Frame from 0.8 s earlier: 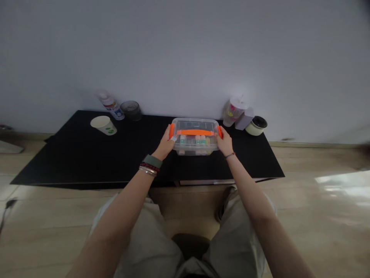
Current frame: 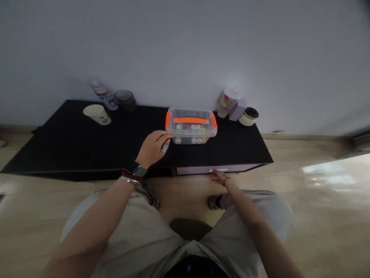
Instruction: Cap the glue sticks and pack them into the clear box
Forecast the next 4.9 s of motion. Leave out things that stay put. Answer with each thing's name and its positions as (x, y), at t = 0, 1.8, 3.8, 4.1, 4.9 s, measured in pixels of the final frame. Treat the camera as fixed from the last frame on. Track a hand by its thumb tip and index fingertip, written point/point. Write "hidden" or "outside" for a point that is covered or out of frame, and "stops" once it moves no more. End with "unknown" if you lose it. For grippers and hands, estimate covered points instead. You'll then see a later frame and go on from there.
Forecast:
clear plastic box with orange latches: (191, 129) (193, 131) hidden (205, 190) hidden
clear lid with orange handle: (191, 121) (193, 124) hidden (206, 189) hidden
white cabinet drawer: hidden (222, 194) (226, 211) (225, 207) (222, 177)
left hand: (170, 142)/(175, 139) (192, 203)/(194, 198) (189, 222)/(194, 213) (190, 212)/(197, 190) (188, 176)/(192, 159)

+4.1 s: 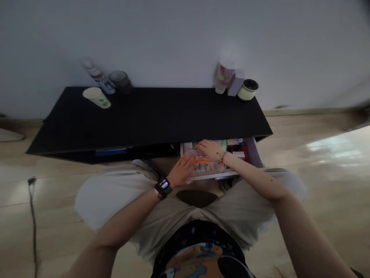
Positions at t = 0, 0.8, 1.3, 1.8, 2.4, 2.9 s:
white cabinet drawer: (224, 175) (221, 150) (221, 144) stops
left hand: (193, 181)/(198, 162) (189, 151)/(191, 135) (187, 145)/(191, 136) (185, 144)/(191, 136) (185, 143)/(187, 137) (150, 92)/(148, 76)
right hand: (198, 160)/(196, 148) (208, 150)/(204, 133) (207, 144)/(203, 133) (207, 142)/(203, 133) (210, 134)/(209, 131) (215, 98)/(216, 77)

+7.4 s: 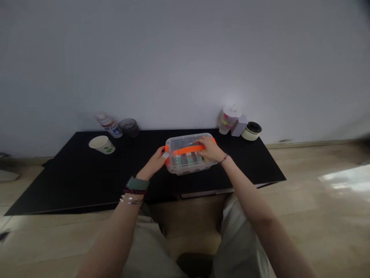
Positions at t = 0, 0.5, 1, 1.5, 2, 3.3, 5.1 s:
clear plastic box with orange latches: (190, 157) (192, 156) (193, 156) (193, 156) (195, 158) (169, 147) (161, 139)
clear lid with orange handle: (190, 150) (191, 149) (193, 150) (193, 149) (195, 145) (228, 152) (228, 152)
green and white glue stick: hidden hidden hidden hidden hidden (176, 144) (166, 230)
white glue stick cap: hidden hidden hidden hidden hidden (167, 138) (265, 156)
left hand: (169, 152)/(167, 147) (167, 150)/(168, 150) (170, 149)/(172, 153) (173, 155)/(172, 155) (173, 155)/(172, 155) (151, 157)/(150, 155) (174, 218)/(177, 237)
right hand: (198, 149)/(195, 144) (216, 146)/(214, 152) (200, 152)/(200, 145) (196, 150)/(200, 146) (204, 143)/(205, 139) (174, 135)/(177, 131) (243, 156)/(237, 165)

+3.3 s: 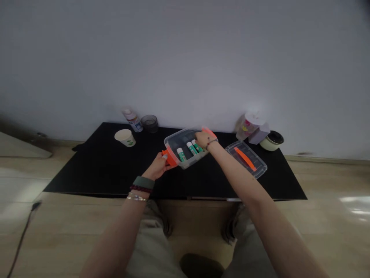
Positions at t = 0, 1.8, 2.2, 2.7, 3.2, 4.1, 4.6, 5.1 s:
clear plastic box with orange latches: (188, 148) (182, 142) stops
green and white glue stick: (197, 147) (189, 235) (207, 174) (211, 162) (205, 162) (214, 162) stops
yellow glue stick: hidden (198, 145) (198, 145) (198, 145) (202, 156) (215, 189) (201, 203) (203, 160)
white glue stick cap: (194, 142) (299, 184) (228, 160) stops
yellow glue stick cap: hidden (195, 141) (195, 141) (195, 141) hidden hidden (266, 160) hidden
left hand: (170, 155)/(169, 154) (194, 223)/(194, 242) (209, 177)/(206, 179) (210, 166)/(209, 161) (202, 167)/(205, 159) (221, 183)/(222, 192) (205, 192)/(203, 206) (204, 161)/(200, 160)
right hand: (195, 136)/(197, 133) (270, 170)/(261, 178) (220, 162)/(223, 160) (224, 149)/(226, 149) (185, 143)/(187, 141) (215, 175)/(215, 173) (265, 157)/(265, 156) (222, 166)/(220, 162)

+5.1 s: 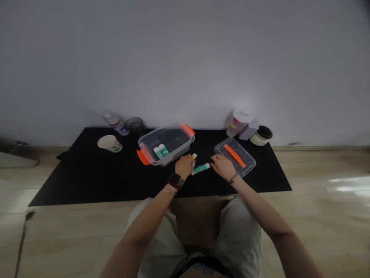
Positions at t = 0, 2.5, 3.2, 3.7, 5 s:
green and white glue stick: (164, 150) (180, 208) (190, 163) (188, 158) (182, 161)
yellow glue stick: (193, 161) (205, 166) stops
white glue stick cap: (161, 146) hidden (206, 154) stops
white glue stick cap: (156, 149) (156, 149) (156, 149) (152, 152) (220, 162)
left hand: (194, 162)/(190, 160) (184, 210)/(186, 202) (191, 166)/(188, 163) (187, 166)/(186, 160) unknown

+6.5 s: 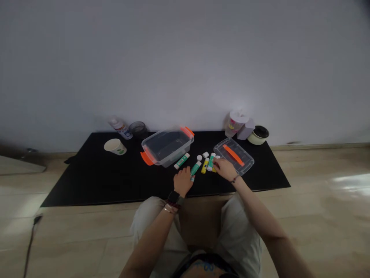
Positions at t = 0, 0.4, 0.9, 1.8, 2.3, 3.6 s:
left hand: (192, 176)/(189, 169) (195, 170)/(190, 164) (172, 190)/(170, 193) (174, 147)/(181, 162) (176, 149)/(182, 165) (197, 166)/(194, 166)
right hand: (215, 165)/(213, 164) (219, 168)/(218, 169) (217, 183)/(220, 188) (227, 145)/(221, 161) (227, 148)/(221, 163) (209, 155)/(209, 155)

